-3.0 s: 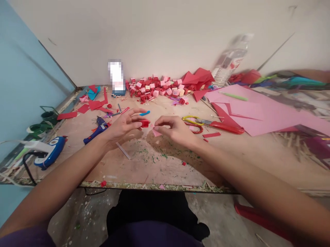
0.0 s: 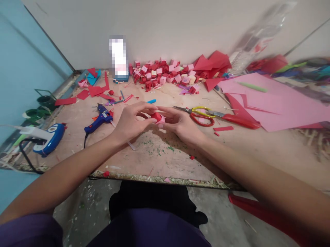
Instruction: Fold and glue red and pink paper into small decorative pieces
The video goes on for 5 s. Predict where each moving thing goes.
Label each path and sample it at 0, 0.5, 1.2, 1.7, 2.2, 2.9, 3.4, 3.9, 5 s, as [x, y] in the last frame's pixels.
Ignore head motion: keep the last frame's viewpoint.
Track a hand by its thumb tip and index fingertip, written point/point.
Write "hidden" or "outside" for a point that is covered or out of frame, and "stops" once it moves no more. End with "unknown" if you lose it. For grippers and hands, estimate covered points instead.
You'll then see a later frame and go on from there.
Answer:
small folded red paper piece: [157, 117] [156, 118] [154, 117] [154, 117] [157, 118] [159, 120] [160, 123] [160, 123] [159, 126]
left hand: [157, 119]/[158, 110] [155, 119]/[159, 111] [152, 119]/[158, 110] [160, 121]/[158, 111] [157, 116]/[156, 107] [155, 111]/[155, 111] [156, 114]/[155, 113] [156, 113]/[153, 110] [157, 112]/[152, 114]
right hand: [156, 125]/[153, 108] [156, 127]/[151, 109] [155, 126]/[150, 110] [156, 125]/[151, 113] [156, 125]/[153, 114] [158, 123]/[153, 116] [157, 127]/[151, 118] stops

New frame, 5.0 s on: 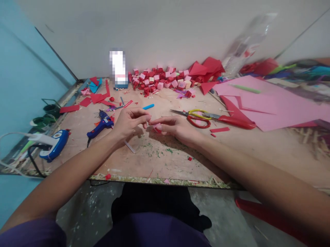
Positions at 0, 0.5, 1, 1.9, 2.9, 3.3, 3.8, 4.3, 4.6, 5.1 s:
left hand: [154, 116]/[149, 118] [153, 120]/[149, 119] [152, 115]/[147, 118] [149, 111]/[144, 114] [146, 114]/[143, 115] stops

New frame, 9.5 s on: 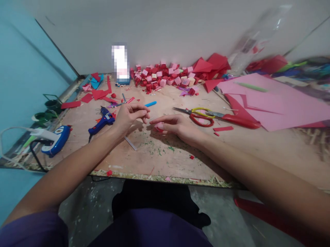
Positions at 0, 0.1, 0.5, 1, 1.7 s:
left hand: [148, 111]/[149, 112] [149, 112]/[149, 112] [146, 104]/[140, 113] [149, 103]/[141, 109] [149, 101]/[140, 114]
right hand: [156, 126]/[151, 123] [156, 126]/[151, 123] [155, 127]/[150, 123] [156, 122]/[153, 116] [158, 120]/[155, 111]

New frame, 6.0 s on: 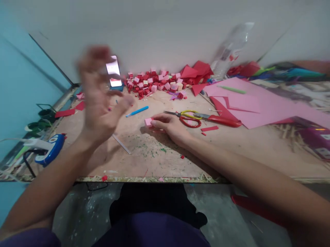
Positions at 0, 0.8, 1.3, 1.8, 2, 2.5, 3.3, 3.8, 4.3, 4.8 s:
small folded red paper piece: [152, 123] [152, 121] [151, 123] [152, 121] [151, 121] [154, 118] [136, 126] stops
small pink paper square: [148, 121] [148, 121] [148, 122] [148, 120] [148, 121] [151, 119] [140, 126] stops
red paper square: [80, 106] [80, 106] [80, 106] [80, 106] [80, 106] [80, 106] [80, 106] [78, 105] [113, 82] [171, 160]
right hand: [150, 122]/[150, 120] [150, 126]/[149, 121] [150, 124]/[149, 122] [151, 123]/[150, 120] [150, 123]/[150, 120] [150, 121]/[150, 117] [156, 118]/[152, 115] [157, 120]/[152, 119] [149, 114]/[147, 116] [174, 162]/[162, 143]

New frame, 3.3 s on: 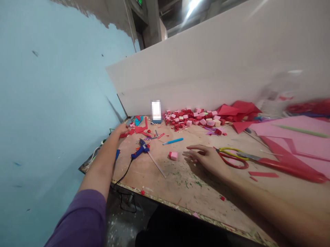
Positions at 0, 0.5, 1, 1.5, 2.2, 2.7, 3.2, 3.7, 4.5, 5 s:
red paper square: [123, 134] [130, 133] [158, 123] [204, 191] [198, 202] [194, 205] [195, 203] [202, 219] [206, 229] [201, 207]
left hand: [133, 129]/[129, 131] [132, 132]/[129, 131] [156, 122]/[159, 115] [196, 190]/[198, 173] [190, 198]/[188, 182] [196, 201]/[195, 191] [196, 200]/[197, 189] [198, 199]/[196, 201] [203, 209]/[199, 208] [197, 199]/[193, 198]
right hand: [189, 152]/[185, 149] [190, 154]/[185, 152] [183, 148]/[180, 149] [204, 191]/[194, 174] [199, 203]/[196, 180] [192, 209]/[189, 180] [197, 198]/[195, 196] [199, 198]/[197, 197] [203, 195]/[204, 200] [199, 198]/[198, 201]

